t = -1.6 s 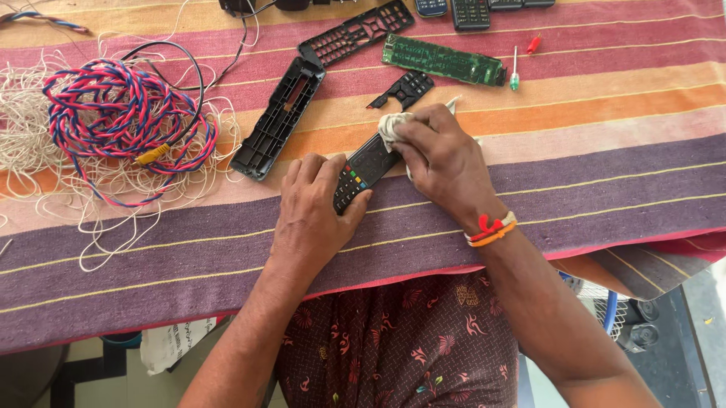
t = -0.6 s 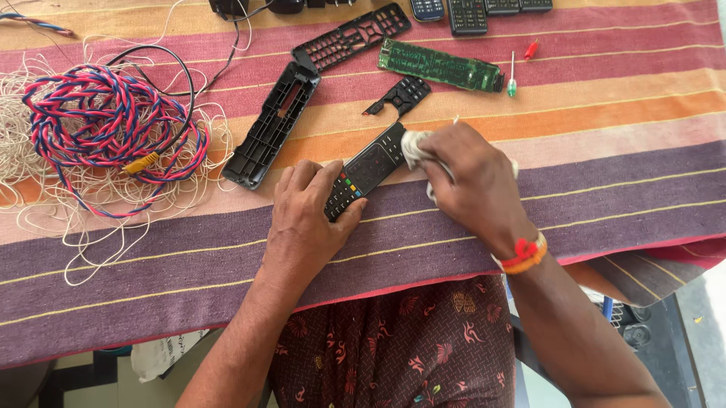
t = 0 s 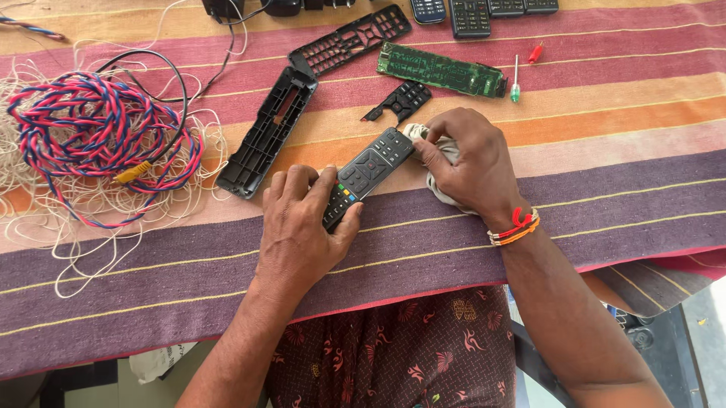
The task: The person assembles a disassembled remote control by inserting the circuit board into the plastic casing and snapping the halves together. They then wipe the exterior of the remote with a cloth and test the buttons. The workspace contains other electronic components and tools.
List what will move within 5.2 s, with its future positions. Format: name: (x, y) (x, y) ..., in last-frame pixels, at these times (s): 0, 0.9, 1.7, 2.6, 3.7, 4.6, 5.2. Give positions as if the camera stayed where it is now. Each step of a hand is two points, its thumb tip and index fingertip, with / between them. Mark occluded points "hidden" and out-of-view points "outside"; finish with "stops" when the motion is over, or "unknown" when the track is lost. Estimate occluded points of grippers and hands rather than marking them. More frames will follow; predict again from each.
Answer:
black remote control with coloured buttons: (361, 179) (386, 172) (377, 142) (379, 153) stops
off-white wiping cloth: (445, 167) (459, 189) (442, 157) stops
left hand: (357, 211)/(332, 168) (387, 197)/(374, 154) (395, 123)/(385, 118) (383, 114)/(400, 122) (384, 124)/(384, 113) stops
right hand: (416, 142)/(433, 135) (412, 163)/(405, 125) (411, 93)/(396, 87) (422, 87)/(410, 103) (409, 114)/(391, 91) (406, 122)/(396, 82) (405, 133)/(397, 82)

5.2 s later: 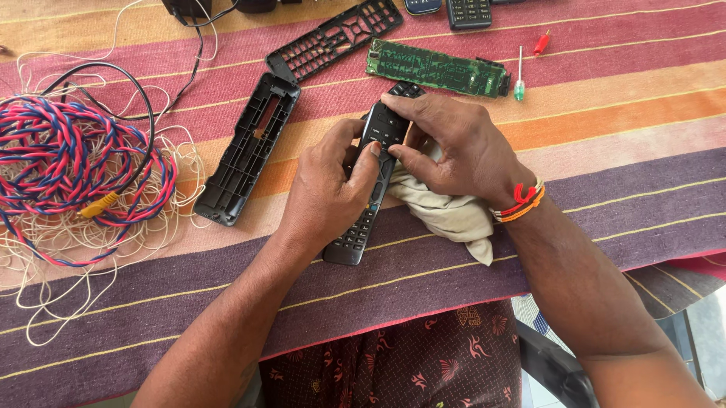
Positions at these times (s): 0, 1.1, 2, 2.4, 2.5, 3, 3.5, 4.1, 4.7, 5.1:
left hand: (374, 149)/(370, 133) (373, 150)/(369, 135) (373, 151)/(371, 137) (372, 157)/(375, 135) (373, 164)/(375, 135) (373, 166)/(376, 133) (376, 165)/(379, 132) (373, 164)/(377, 132) (374, 163)/(374, 123) (368, 158)/(372, 121)
right hand: (398, 155)/(387, 99) (391, 151)/(382, 112) (393, 131)/(387, 106) (379, 143)/(382, 112) (380, 142)/(383, 110) (402, 117)/(387, 111) (391, 132)/(389, 109) (382, 150)/(388, 104) (389, 154)/(382, 102) (403, 131)/(395, 97)

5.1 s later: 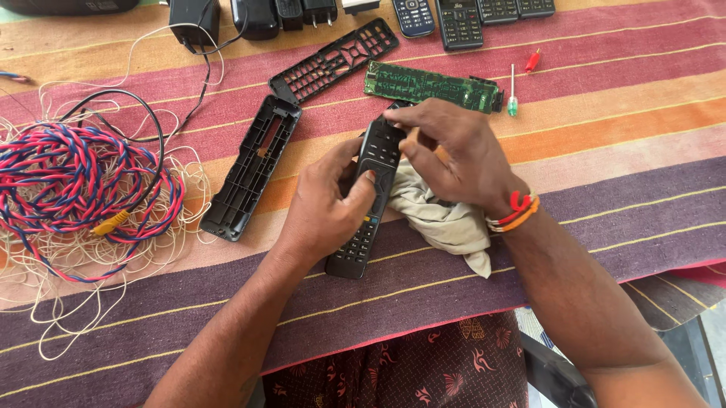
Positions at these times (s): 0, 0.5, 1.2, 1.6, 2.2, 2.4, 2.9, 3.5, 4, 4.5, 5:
black remote control with coloured buttons: (368, 194) (343, 184) (350, 203) (350, 205) (350, 214) (347, 215) (353, 209) (343, 203) (342, 203) (348, 200) (351, 200)
off-white wiping cloth: (440, 219) (431, 224) (394, 200) (403, 201) (412, 210) (412, 212) (435, 213) (411, 214) (403, 222) (433, 232) (445, 225)
left hand: (368, 175)/(372, 140) (346, 159)/(349, 120) (365, 181)/(344, 142) (343, 232)/(330, 178) (449, 352)/(409, 253) (467, 356)/(412, 243) (358, 233)/(325, 189) (350, 226)/(321, 183) (351, 227)/(321, 184) (353, 228)/(323, 184) (358, 223)/(325, 193)
right hand: (400, 149)/(392, 118) (411, 202)/(406, 187) (373, 171)/(360, 133) (376, 169)/(366, 135) (375, 176)/(371, 142) (385, 177)/(373, 154) (420, 167)/(401, 139) (397, 201)/(381, 164) (374, 193)/(360, 156) (415, 197)/(394, 169) (442, 185)/(429, 159)

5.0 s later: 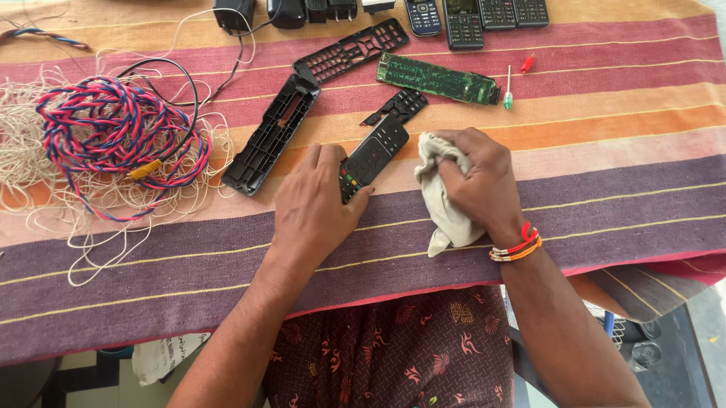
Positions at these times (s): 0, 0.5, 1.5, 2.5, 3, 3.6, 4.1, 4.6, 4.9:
black remote control with coloured buttons: (363, 167) (392, 80) (401, 70) (408, 80) (382, 58) (374, 51) (373, 52) (385, 54) (385, 54)
off-white wiping cloth: (445, 195) (450, 118) (415, 108) (422, 93) (400, 100) (407, 123) (398, 138) (417, 131) (414, 137)
left hand: (367, 189)/(341, 159) (383, 77)/(405, 74) (374, 70)/(399, 60) (382, 76)/(405, 66) (358, 59)/(381, 38) (350, 56)/(377, 36) (349, 60)/(372, 38) (362, 63)/(385, 40) (365, 67)/(386, 39)
right hand: (443, 158)/(433, 135) (449, 83)/(441, 57) (401, 102)/(390, 74) (424, 98)/(410, 64) (389, 116)/(383, 71) (409, 98)/(398, 72) (383, 128)/(375, 98) (416, 89)/(411, 70) (399, 100)/(403, 80)

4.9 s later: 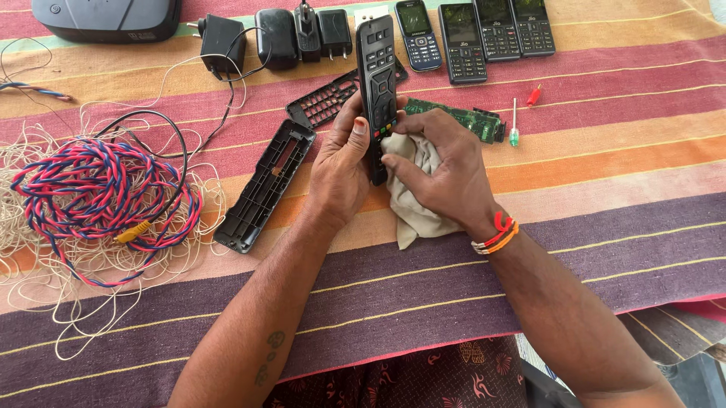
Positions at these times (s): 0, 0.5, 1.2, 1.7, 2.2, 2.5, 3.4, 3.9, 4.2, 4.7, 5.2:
black remote control with coloured buttons: (380, 102) (396, 112) (386, 107) (379, 104) (381, 106) (396, 116) (368, 104) (341, 92) (336, 92) (364, 109) (371, 109)
off-white wiping cloth: (415, 189) (422, 187) (417, 192) (427, 177) (422, 195) (423, 187) (415, 204) (400, 172) (405, 187) (410, 175) (399, 174)
left hand: (359, 118)/(380, 85) (380, 128)/(394, 90) (370, 125)/(383, 89) (357, 121)/(379, 88) (364, 125)/(382, 90) (378, 133)/(395, 98) (347, 119)/(368, 85) (324, 112)/(339, 79) (317, 111)/(336, 78) (341, 117)/(362, 89) (353, 127)/(354, 90)
right hand: (398, 150)/(401, 130) (406, 144)/(415, 133) (392, 151)/(400, 148) (414, 132)/(424, 126) (402, 158)/(408, 148) (410, 143)/(422, 133) (399, 182)/(401, 166) (373, 177)/(362, 157) (382, 189)/(367, 178) (393, 154)/(374, 137) (387, 162)/(371, 145)

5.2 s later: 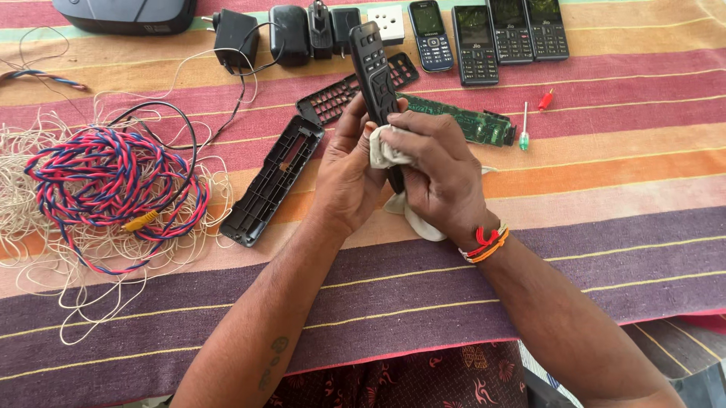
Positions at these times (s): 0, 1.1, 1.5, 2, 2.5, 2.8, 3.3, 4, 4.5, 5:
black remote control with coloured buttons: (382, 108) (408, 144) (415, 133) (425, 139) (384, 136) (309, 95) (389, 179) (422, 125) (637, 43) (613, 67)
off-white wiping cloth: (408, 172) (442, 133) (431, 151) (465, 151) (430, 141) (389, 228) (574, 172) (591, 161) stops
left hand: (363, 125)/(366, 89) (387, 139)/(406, 127) (406, 169)/(412, 129) (425, 162)/(415, 119) (358, 127)/(378, 124) (288, 96)/(310, 88) (384, 181)/(391, 153) (422, 164)/(405, 115) (410, 160)/(413, 148) (307, 119)/(299, 114)
right hand: (396, 160)/(382, 142) (437, 112)/(416, 83) (428, 149)/(405, 122) (475, 102)/(466, 71) (410, 160)/(409, 124) (386, 257)/(353, 251) (561, 117)/(567, 118) (423, 185)/(440, 93) (607, 84)/(668, 38) (588, 80)/(627, 46)

